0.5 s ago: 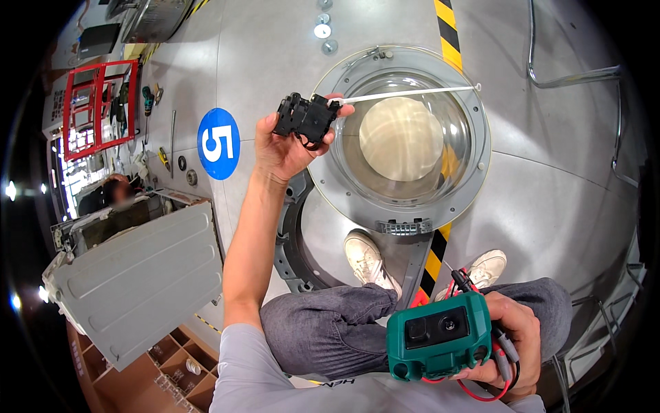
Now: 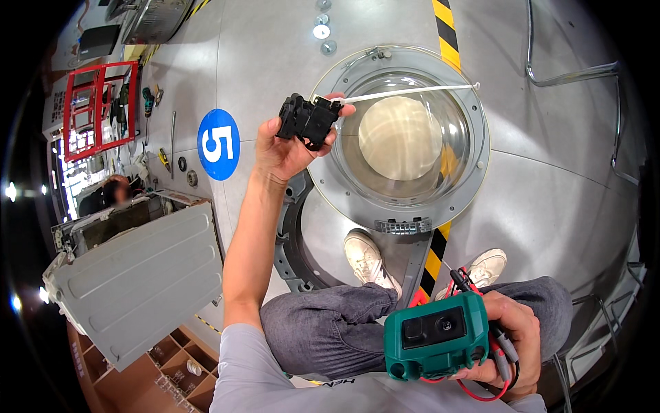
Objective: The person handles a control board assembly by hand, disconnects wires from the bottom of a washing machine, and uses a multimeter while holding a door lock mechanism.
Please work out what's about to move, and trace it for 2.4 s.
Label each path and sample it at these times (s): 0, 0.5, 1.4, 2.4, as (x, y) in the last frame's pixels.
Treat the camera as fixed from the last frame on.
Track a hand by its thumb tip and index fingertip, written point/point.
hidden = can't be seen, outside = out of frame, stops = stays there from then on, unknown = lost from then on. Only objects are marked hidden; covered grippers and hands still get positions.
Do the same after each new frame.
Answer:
black door lock mechanism with white pull rod: (309, 120) (312, 123) (314, 121) (361, 156)
green multimeter with test leads: (438, 336) (437, 335) (432, 337) (428, 344)
left hand: (271, 120)/(337, 96) (275, 126)/(340, 97) (277, 118)/(343, 97) (354, 181)/(378, 125)

